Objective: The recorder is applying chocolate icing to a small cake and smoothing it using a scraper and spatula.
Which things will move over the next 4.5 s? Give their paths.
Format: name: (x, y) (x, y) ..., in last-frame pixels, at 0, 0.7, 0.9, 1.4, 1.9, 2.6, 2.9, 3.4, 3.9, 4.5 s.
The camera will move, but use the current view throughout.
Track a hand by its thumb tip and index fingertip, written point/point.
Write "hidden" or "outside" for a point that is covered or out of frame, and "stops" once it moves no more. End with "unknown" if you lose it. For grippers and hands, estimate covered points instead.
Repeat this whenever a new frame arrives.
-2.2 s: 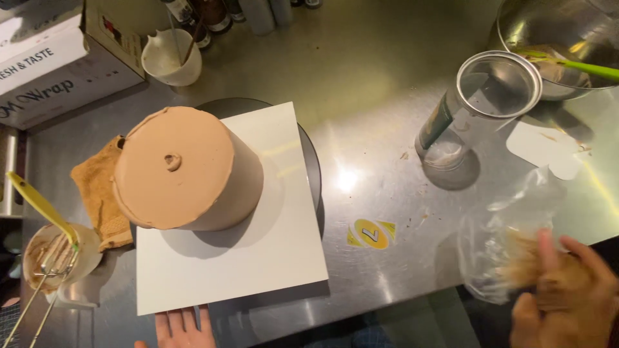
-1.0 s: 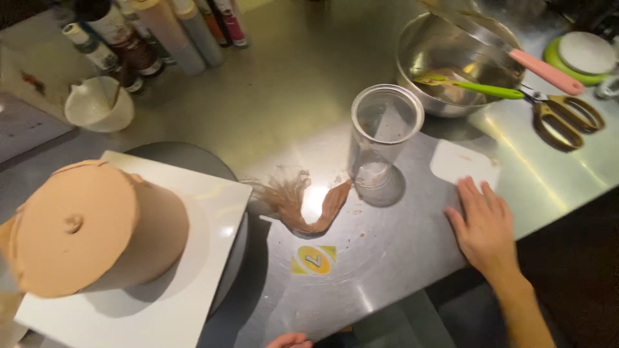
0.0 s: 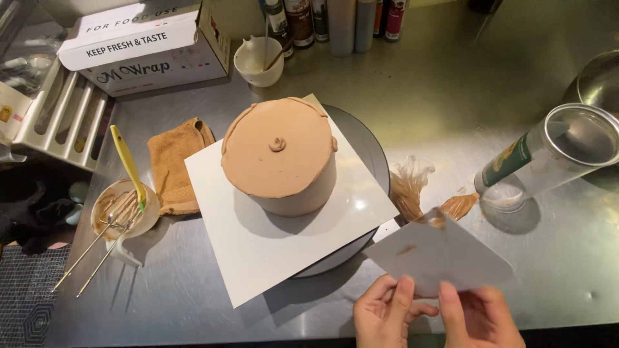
chocolate-iced round cake: (280, 158) (269, 153) (268, 155) (265, 156) (257, 158) (262, 155) (254, 158) (259, 151) stops
white square cake board: (288, 195) (272, 187) (271, 189) (267, 192) (262, 203) (280, 197) (278, 193) (282, 179) (266, 177) (260, 174)
round grey turntable: (305, 191) (287, 186) (287, 189) (283, 185) (270, 186) (274, 185) (269, 187) (273, 180) stops
white plastic scraper: hidden (352, 148) (337, 155) (321, 170) (316, 179) (310, 188) (307, 192) (302, 195) stops
left hand: (406, 283)/(414, 272) (219, 271)/(224, 252) (220, 276)/(224, 255) (249, 295)/(246, 268) (233, 287)/(214, 247) (305, 340)/(281, 291) (268, 310)/(247, 258) (284, 307)/(261, 270) (216, 252)/(190, 220) (281, 314)/(254, 268)

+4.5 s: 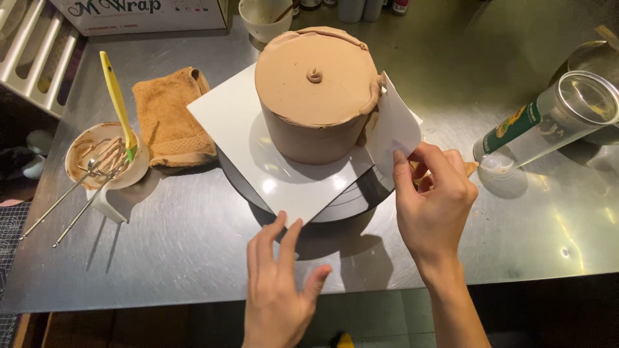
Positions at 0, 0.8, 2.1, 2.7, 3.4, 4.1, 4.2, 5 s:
white square cake board: (305, 124) (303, 143) (326, 143) (330, 130) (310, 124) (300, 128) (297, 133) (305, 144)
left hand: (330, 264)/(294, 221) (287, 253)/(257, 223) (375, 310)/(337, 247) (318, 260)/(282, 221) (299, 232)/(255, 191) (377, 282)/(333, 226) (365, 279)/(327, 221) (378, 311)/(336, 246)

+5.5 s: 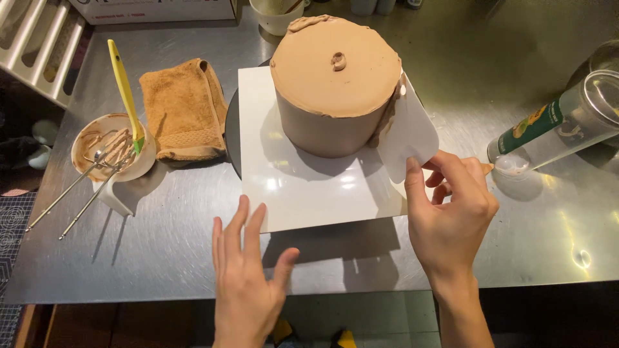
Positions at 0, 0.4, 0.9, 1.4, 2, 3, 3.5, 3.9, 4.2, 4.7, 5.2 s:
white square cake board: (327, 142) (339, 137) (344, 125) (327, 119) (314, 119) (314, 137) (324, 142) (338, 137) (341, 135) (348, 122) (328, 117)
white plastic scraper: (408, 130) (405, 129) (406, 131) (405, 129) (406, 131) (405, 133) (404, 133) (401, 134) (401, 136) (399, 139) (396, 146)
left hand: (298, 249)/(259, 206) (394, 319)/(349, 248) (322, 245)/(283, 203) (397, 288)/(360, 222) (346, 258)/(300, 213) (364, 272)/(315, 226) (315, 244)/(274, 204) (367, 280)/(321, 233) (410, 299)/(364, 237) (329, 244)/(296, 209) (386, 282)/(360, 232)
right hand: (410, 161)/(419, 154) (407, 163)/(417, 160) (408, 162)/(417, 154) (408, 159)/(418, 156) (409, 162)/(418, 157) (409, 165)/(419, 160) (407, 168)/(417, 160) (405, 169)/(415, 160) (403, 169)/(414, 162) (402, 172)/(412, 166) (398, 180)/(411, 175)

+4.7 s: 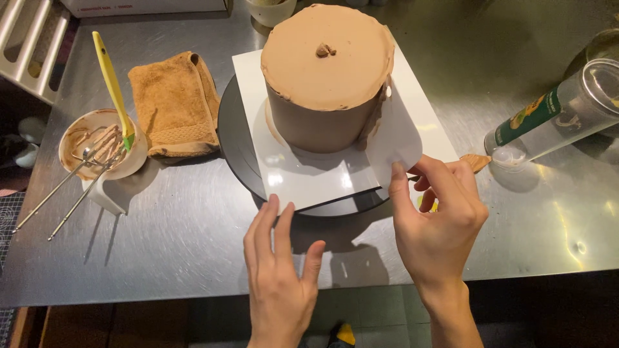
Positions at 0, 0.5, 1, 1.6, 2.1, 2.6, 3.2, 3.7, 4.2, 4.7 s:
chocolate-iced round cake: (325, 78) (325, 85) (328, 74) (324, 59) stops
white square cake board: (340, 118) (321, 113) (315, 109) (307, 102) (307, 102) (307, 102) (307, 102) (307, 102) (307, 102) (313, 94)
round grey turntable: (316, 129) (320, 131) (321, 124) (317, 114) stops
white plastic scraper: (392, 133) (389, 141) (388, 143) (423, 257) (565, 204) outside (416, 151) (314, 143) (152, 219) (252, 228)
pink-handled metal icing spatula: hidden hidden hidden outside outside outside (440, 91) (499, 47) (446, 93) outside
left hand: (323, 242)/(290, 208) (382, 279)/(355, 229) (303, 232)/(290, 201) (339, 234)/(338, 207) (536, 215)/(506, 188) outside/(602, 108) (382, 143)/(428, 173) (260, 118)/(306, 118) (157, 239)/(186, 239) (256, 233)/(272, 215)
right hand: (395, 167)/(405, 160) (392, 176)/(404, 170) (395, 182)/(411, 173) (433, 296)/(435, 284) outside outside (521, 167)/(530, 94) (540, 175)/(476, 204) (528, 132)/(511, 128) (516, 43)/(506, 19)

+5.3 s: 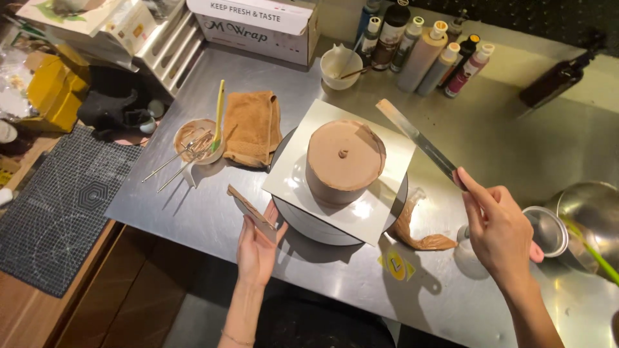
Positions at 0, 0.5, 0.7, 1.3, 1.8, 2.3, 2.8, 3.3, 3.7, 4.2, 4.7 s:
white square cake board: (340, 171) (338, 171) (338, 171) (335, 170) (338, 170) (342, 176) (343, 176) (340, 180) (343, 182) (336, 184) (332, 185)
white plastic scraper: (253, 214) (278, 238) (279, 238) (262, 215) (251, 207) (261, 216) (245, 207) (245, 211) (237, 200) (251, 218) (226, 210)
pink-handled metal icing spatula: (440, 162) (428, 188) (421, 192) (430, 171) (409, 185) (423, 169) (399, 195) (413, 167) (399, 193) (400, 183) (420, 162)
left hand: (245, 216)/(259, 200) (261, 238)/(271, 221) (261, 237)/(271, 221) (246, 217)/(259, 201) (237, 211)/(249, 195) (247, 222)/(262, 206) (239, 217)/(255, 201) (241, 218)/(258, 202) (237, 205)/(247, 201) (245, 226)/(261, 211) (227, 216)/(239, 199)
right hand: (465, 196)/(461, 173) (444, 217)/(444, 194) (438, 222)/(435, 198) (447, 196)/(445, 174) (434, 214)/(426, 192) (442, 195)/(440, 173) (424, 224)/(417, 198) (432, 193)/(429, 172) (426, 221)/(418, 196) (425, 206)/(417, 185) (445, 192)/(439, 166)

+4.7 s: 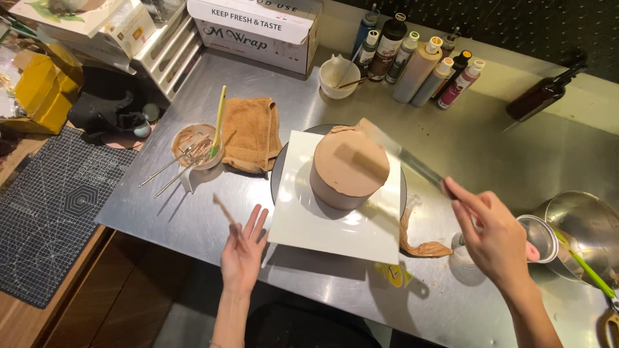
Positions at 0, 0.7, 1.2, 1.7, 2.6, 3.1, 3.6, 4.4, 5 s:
white square cake board: (339, 196) (332, 192) (328, 189) (326, 183) (330, 175) (326, 180) (330, 187) (342, 193) (347, 181)
white plastic scraper: (230, 219) (241, 213) (246, 212) (228, 217) (243, 199) (244, 200) (228, 256) (256, 200) (247, 243)
pink-handled metal icing spatula: (430, 176) (412, 193) (421, 172) (432, 166) (412, 166) (412, 196) (422, 206) (421, 212) (416, 208)
left hand: (231, 226)/(242, 208) (243, 217)/(257, 212) (241, 217)/(257, 201) (233, 220)/(240, 222) (240, 204)/(254, 189) (239, 205)/(256, 191) (223, 256)/(232, 236) (247, 204)/(263, 190) (233, 241)/(244, 220)
right hand: (454, 206)/(449, 180) (442, 221)/(432, 197) (441, 193)/(436, 174) (452, 189)/(448, 168) (432, 188)/(429, 169) (440, 225)/(435, 203) (442, 229)/(437, 208) (438, 234)/(434, 212) (433, 232)/(429, 211)

